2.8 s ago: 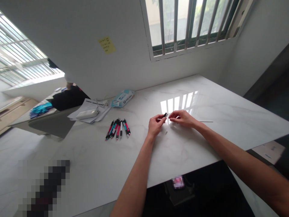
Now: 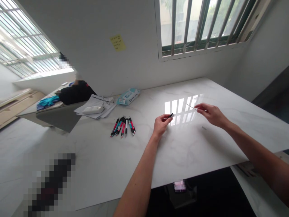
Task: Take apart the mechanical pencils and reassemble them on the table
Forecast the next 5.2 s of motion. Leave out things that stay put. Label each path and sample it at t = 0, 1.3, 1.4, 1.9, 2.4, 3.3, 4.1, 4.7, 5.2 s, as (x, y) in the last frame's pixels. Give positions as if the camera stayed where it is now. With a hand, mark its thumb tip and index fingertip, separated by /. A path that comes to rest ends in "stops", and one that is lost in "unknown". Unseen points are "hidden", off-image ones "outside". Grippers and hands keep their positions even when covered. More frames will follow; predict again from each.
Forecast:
white mechanical pencil with black grip: (168, 117) (169, 118) (169, 118) (166, 116) (166, 116) (166, 117) (162, 115) (161, 114) (149, 112)
thin white lead tube: (191, 107) (182, 106) (181, 106) (173, 108) (173, 109) (176, 109) (168, 105) (167, 104) (151, 105)
left hand: (173, 118)/(172, 116) (174, 118)/(173, 117) (174, 119)/(173, 117) (170, 117)/(169, 115) (171, 117)/(170, 116) (171, 117)/(170, 116) (166, 114)/(165, 113) (165, 113)/(163, 113) (151, 110)/(149, 110)
right hand: (197, 110)/(194, 109) (179, 108)/(180, 109) (177, 111)/(178, 111) (192, 114)/(192, 115) (193, 120)/(195, 123) (183, 103)/(183, 102) (170, 125)/(168, 128) (167, 133)/(166, 135) (155, 143)/(151, 137)

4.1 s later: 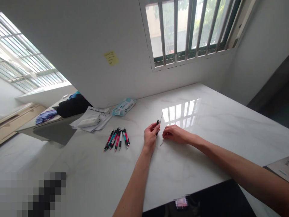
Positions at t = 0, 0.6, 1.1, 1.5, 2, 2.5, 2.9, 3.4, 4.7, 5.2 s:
white mechanical pencil with black grip: (157, 125) (156, 125) (144, 124) (132, 124) (151, 126) (153, 126) (154, 126) (156, 126) (160, 120) (158, 124)
thin white lead tube: (161, 116) (160, 115) (144, 117) (129, 114) (157, 118) (162, 118) (161, 121) (166, 121) (162, 119) hidden
left hand: (161, 125)/(160, 123) (160, 124)/(158, 123) (145, 121)/(143, 121) (133, 121)/(131, 121) (155, 126)/(155, 124) (157, 127)/(156, 125) (158, 127)/(157, 125) (163, 127)/(161, 126) (157, 125)/(156, 124) (159, 126)/(157, 124)
right hand: (165, 136)/(164, 138) (163, 144)/(162, 146) (151, 156)/(146, 150) (142, 150)/(141, 153) (168, 113)/(168, 112) (167, 113)/(166, 110) (163, 121)/(162, 117) (159, 127)/(159, 125) (169, 115)/(168, 114) (165, 122)/(163, 120)

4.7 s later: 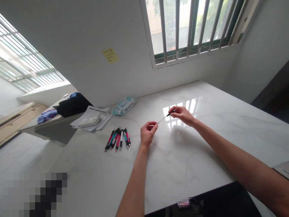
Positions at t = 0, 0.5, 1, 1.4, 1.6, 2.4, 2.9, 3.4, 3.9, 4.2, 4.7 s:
white mechanical pencil with black grip: (162, 120) (159, 124) (159, 124) (159, 124) (160, 124) (160, 125) stops
left hand: (158, 125)/(157, 124) (160, 126)/(158, 124) (160, 126)/(158, 124) (160, 126)/(158, 124) (160, 126)/(159, 124) (160, 127)/(159, 126) stops
right hand: (170, 115)/(169, 113) (167, 122)/(165, 120) (166, 120)/(165, 121) (167, 121)/(164, 120) (166, 120)/(165, 121) (167, 123)/(167, 123) (167, 124)/(166, 123) (165, 120)/(169, 127) (167, 125)/(166, 124) (165, 121)/(168, 127) (166, 125)/(166, 124)

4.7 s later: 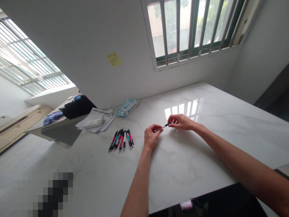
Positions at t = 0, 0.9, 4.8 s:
white mechanical pencil with black grip: (163, 127) (164, 127) (153, 138)
right hand: (168, 126)/(169, 125) (168, 127)/(170, 127) (152, 126)/(152, 126)

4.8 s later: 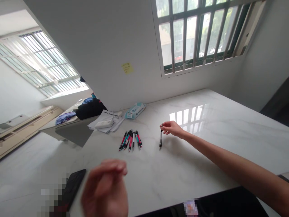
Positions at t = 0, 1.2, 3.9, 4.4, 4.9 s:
dark mechanical pencil with black grip: hidden hidden (150, 129) (149, 129) (157, 124)
right hand: (160, 128)/(160, 127) (170, 130)/(168, 131) unknown

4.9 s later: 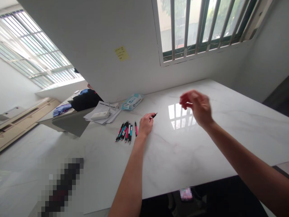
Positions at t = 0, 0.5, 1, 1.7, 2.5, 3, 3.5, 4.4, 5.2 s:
dark mechanical pencil with black grip: (154, 116) (167, 119) (169, 118) (170, 119) (169, 118) (168, 119) (168, 118) (169, 120) (167, 118)
small metal pencil tip: hidden hidden hidden hidden (171, 114) (178, 109) (180, 111) (183, 110) (183, 110)
left hand: (151, 118)/(156, 114) (170, 120)/(172, 118) (171, 118)/(171, 120) (171, 116)/(171, 121) (171, 118)/(170, 122) (172, 119)/(171, 122) (173, 119)/(172, 122) (174, 122)/(172, 122) (171, 119)/(170, 125)
right hand: (180, 99)/(174, 105) (169, 114)/(175, 121) (171, 112)/(176, 118) (171, 113)/(171, 116) (171, 114)/(170, 111) (177, 110)/(177, 107) (181, 111)/(179, 110) (168, 116)/(177, 120) (168, 118)/(167, 116)

